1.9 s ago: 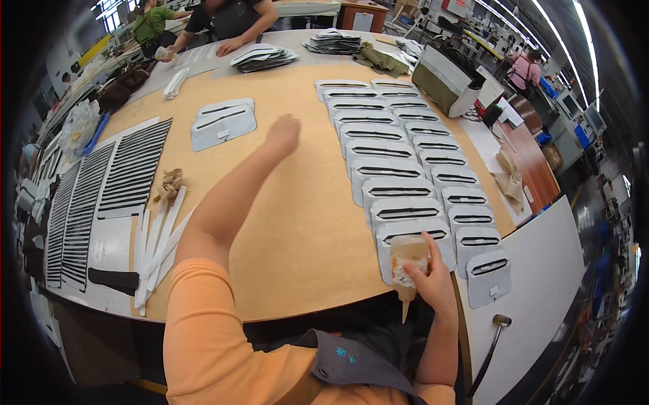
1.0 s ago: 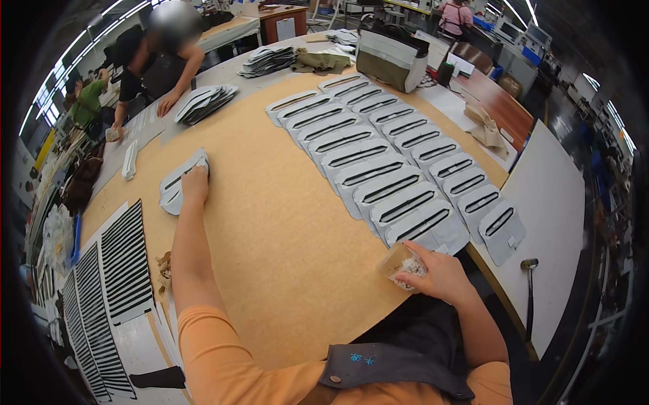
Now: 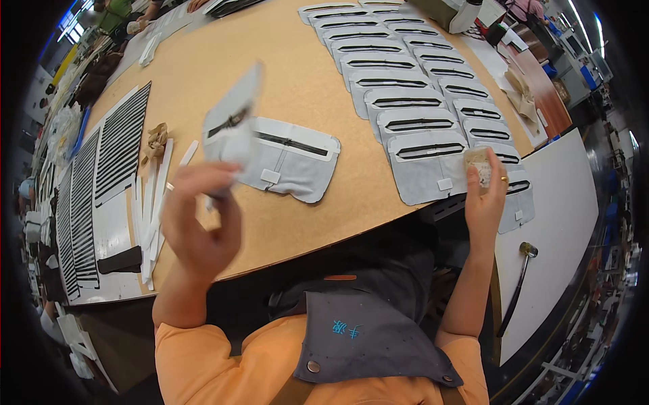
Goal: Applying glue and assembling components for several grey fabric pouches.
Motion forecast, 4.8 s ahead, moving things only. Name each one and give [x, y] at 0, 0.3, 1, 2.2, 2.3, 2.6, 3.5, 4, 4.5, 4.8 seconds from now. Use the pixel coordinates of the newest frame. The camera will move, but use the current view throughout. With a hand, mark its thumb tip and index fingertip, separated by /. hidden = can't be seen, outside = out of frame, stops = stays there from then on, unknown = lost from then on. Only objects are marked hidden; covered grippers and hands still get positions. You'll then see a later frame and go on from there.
grey fabric pouch panel with slit: [231, 132] [298, 199] [285, 218] [306, 217] [309, 216] [313, 217] [317, 212] [310, 217] [302, 219] [300, 217]
grey fabric pouch panel with slit: [288, 160] [288, 160] [291, 141] [255, 142] stops
left hand: [230, 184]/[226, 169] [297, 203]/[299, 179] [254, 149]/[251, 133] [341, 227]/[342, 202] [341, 225]/[343, 201] [348, 232]/[357, 209] [343, 227]/[359, 201] [269, 213]/[267, 186] [268, 205]/[270, 195] [268, 205]/[269, 195]
right hand: [470, 167]/[487, 151] [361, 188]/[367, 171] [354, 177]/[356, 172] [371, 191]/[372, 182] [369, 189]/[371, 181] [362, 197]/[364, 187] [370, 215]/[372, 204] [307, 231]/[300, 215] [291, 237]/[279, 218] [292, 240]/[273, 218]

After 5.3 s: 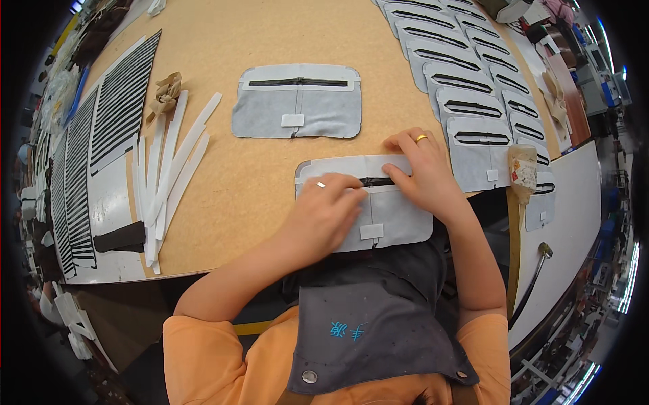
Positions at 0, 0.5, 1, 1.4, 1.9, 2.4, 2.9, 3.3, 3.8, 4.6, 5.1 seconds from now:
left hand: [350, 209]/[360, 192] [378, 200]/[385, 174] [380, 174]/[394, 160] [371, 185]/[397, 162] [357, 192]/[375, 174] [343, 196]/[352, 181] [343, 202]/[357, 185] [343, 204]/[361, 183] [328, 205]/[333, 187] [332, 212]/[331, 193] [330, 201]/[336, 189]
right hand: [388, 168]/[387, 143] [391, 134]/[395, 127] [414, 167]/[408, 153] [417, 171]/[409, 161] [406, 182]/[394, 166] [377, 187]/[369, 175] [379, 196]/[369, 188] [390, 192]/[378, 178] [378, 203]/[362, 189] [378, 207]/[353, 188] [379, 198]/[362, 177]

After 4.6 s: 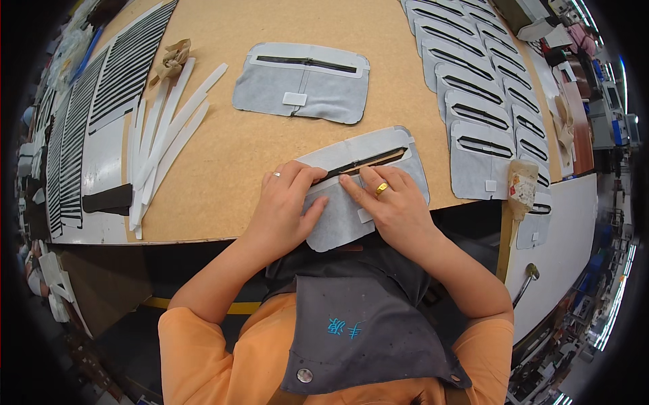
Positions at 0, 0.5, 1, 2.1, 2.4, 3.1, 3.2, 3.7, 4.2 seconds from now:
left hand: [321, 198]/[323, 178] [320, 187]/[329, 175] [316, 194]/[330, 180] [330, 220]/[341, 197] [341, 237]/[345, 201] [348, 232]/[350, 204] [349, 231]/[351, 204] [351, 228]/[351, 208] [354, 225]/[353, 207]
right hand: [369, 200]/[346, 177] [372, 191]/[357, 167] [373, 194]/[350, 173] [371, 194]/[354, 175] [361, 193]/[352, 176] [366, 186]/[360, 171] [367, 184]/[361, 170] [368, 185]/[361, 171] [362, 178]/[354, 163]

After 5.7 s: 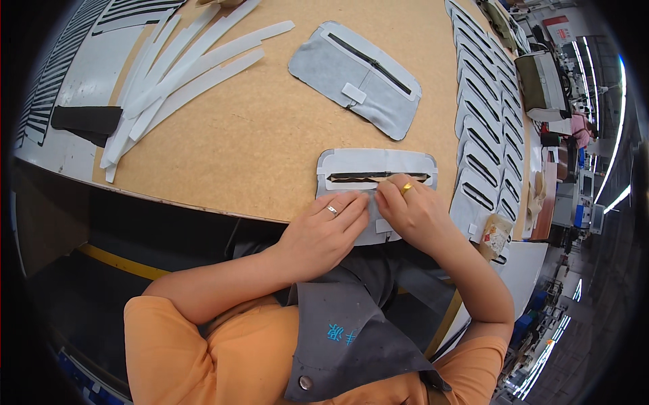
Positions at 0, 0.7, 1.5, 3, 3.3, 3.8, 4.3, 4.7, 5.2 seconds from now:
left hand: [352, 234]/[363, 209] [340, 216]/[353, 190] [353, 187]/[360, 179] [328, 197]/[355, 183] [327, 187]/[348, 174] [312, 196]/[337, 180] [306, 192]/[319, 177] [300, 193]/[317, 177] [306, 199]/[324, 184]
right hand: [386, 205]/[387, 193] [376, 214]/[369, 182] [377, 211]/[374, 193] [374, 211]/[370, 187] [368, 207]/[366, 184] [360, 207]/[356, 178] [348, 203]/[341, 178] [344, 211]/[334, 182] [400, 203]/[400, 184]

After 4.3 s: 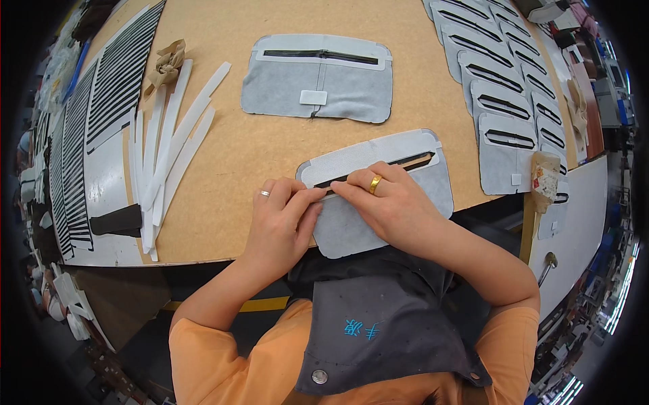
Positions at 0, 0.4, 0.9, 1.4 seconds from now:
left hand: [315, 210]/[319, 193] [311, 213]/[317, 194] [318, 217]/[325, 198] [345, 205]/[359, 186]
right hand: [360, 205]/[340, 186] [358, 214]/[336, 192] [414, 186]/[404, 167] [410, 197]/[396, 188]

